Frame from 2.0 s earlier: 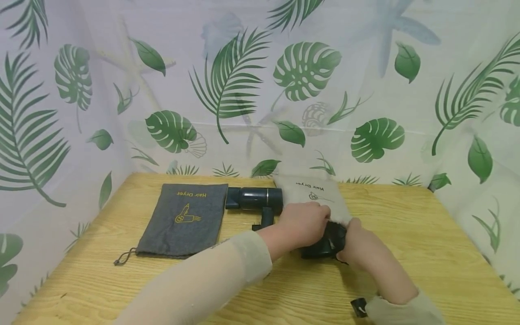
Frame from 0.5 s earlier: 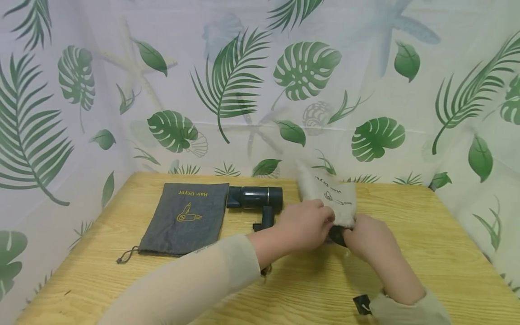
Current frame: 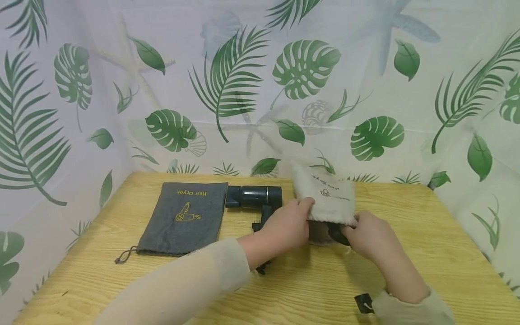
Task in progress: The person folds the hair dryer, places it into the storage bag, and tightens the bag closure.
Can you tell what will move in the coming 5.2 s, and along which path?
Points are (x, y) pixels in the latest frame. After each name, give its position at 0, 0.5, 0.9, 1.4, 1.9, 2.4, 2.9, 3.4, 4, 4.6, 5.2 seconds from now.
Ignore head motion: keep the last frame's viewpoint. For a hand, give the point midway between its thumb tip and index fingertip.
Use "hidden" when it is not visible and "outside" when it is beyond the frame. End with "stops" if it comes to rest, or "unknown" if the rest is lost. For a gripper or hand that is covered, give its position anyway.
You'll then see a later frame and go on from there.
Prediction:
beige drawstring bag: (325, 198) (321, 198) (320, 198) (319, 199) (318, 201) (317, 202) (316, 202) (316, 202) (319, 204) (319, 209) (319, 212)
left hand: (313, 206) (310, 204) (309, 206) (315, 207) (305, 223) (307, 227) (309, 233) (313, 227) (323, 232) (322, 235) (317, 242)
right hand: (348, 225) (345, 221) (344, 223) (343, 223) (351, 248) (345, 250) unknown

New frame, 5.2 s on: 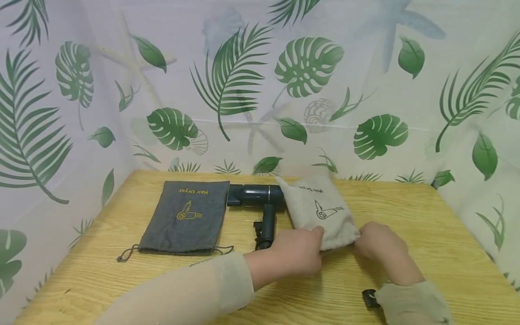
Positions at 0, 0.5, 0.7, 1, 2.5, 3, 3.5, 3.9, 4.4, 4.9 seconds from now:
beige drawstring bag: (322, 211) (332, 216) (335, 220) stops
left hand: (320, 241) (313, 235) (310, 240) (307, 258) (308, 245) (304, 249) (301, 251) (305, 256) (309, 256) (310, 263)

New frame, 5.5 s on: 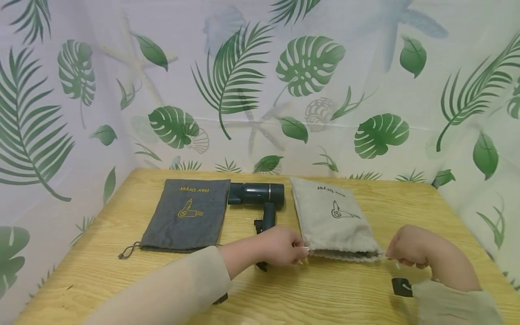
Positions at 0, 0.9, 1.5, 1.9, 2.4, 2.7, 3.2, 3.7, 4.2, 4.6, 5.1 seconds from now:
beige drawstring bag: (335, 219) (330, 216) (327, 211) (328, 210) (330, 208) (330, 207) (336, 209) (336, 215) stops
left hand: (306, 248) (289, 231) (282, 227) (279, 225) (275, 224) (270, 227) (269, 222) (274, 224) (285, 216) (303, 207) (321, 209)
right hand: (388, 249) (393, 232) (404, 216) (417, 215) (432, 209) (438, 204) (453, 200) (448, 203) (421, 205) (389, 204) (361, 213)

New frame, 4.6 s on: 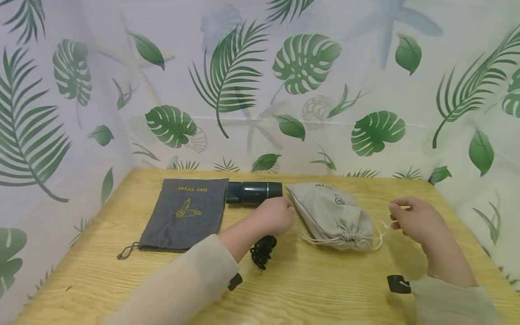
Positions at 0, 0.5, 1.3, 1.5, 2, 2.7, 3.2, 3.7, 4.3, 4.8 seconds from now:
beige drawstring bag: (334, 217) (334, 215) (333, 214) (321, 210) stops
left hand: (301, 205) (319, 207) (319, 207) (309, 202) (266, 200) (249, 214) (248, 216) (249, 219) stops
right hand: (386, 201) (358, 210) (358, 213) (359, 206) (328, 202) (270, 227) (274, 221) (270, 222) (278, 222) (283, 221)

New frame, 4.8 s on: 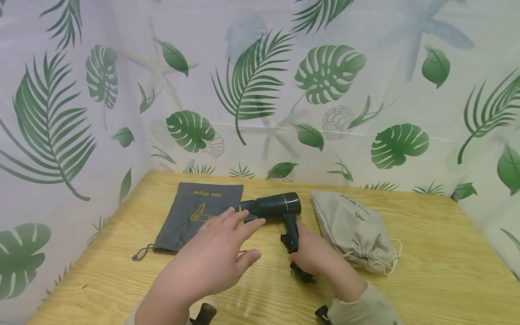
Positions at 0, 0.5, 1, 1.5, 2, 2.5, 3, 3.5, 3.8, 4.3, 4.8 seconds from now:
dark teal hair dryer with gold ring: (275, 205) (277, 206) (276, 202) (278, 202) (275, 207) (271, 215) (262, 230) stops
right hand: (299, 231) (302, 228) (304, 225) (311, 227) (314, 233) (318, 238) (319, 242) (325, 242) (320, 237) (319, 233) (317, 230)

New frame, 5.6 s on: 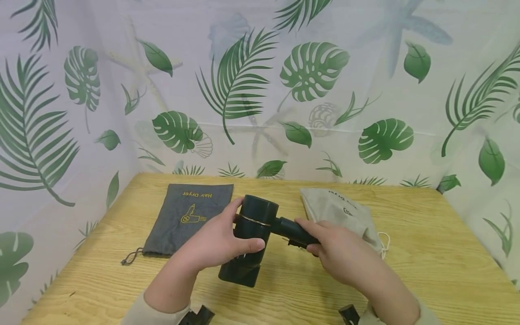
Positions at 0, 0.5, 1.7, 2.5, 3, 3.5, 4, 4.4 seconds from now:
dark teal hair dryer with gold ring: (252, 232) (253, 230) (250, 225) (253, 221) (252, 221) (253, 222) (254, 224) (254, 227)
left hand: (261, 211) (264, 207) (262, 201) (258, 195) (259, 196) (261, 198) (258, 204) (258, 203)
right hand: (304, 228) (306, 222) (303, 218) (299, 211) (298, 214) (299, 217) stops

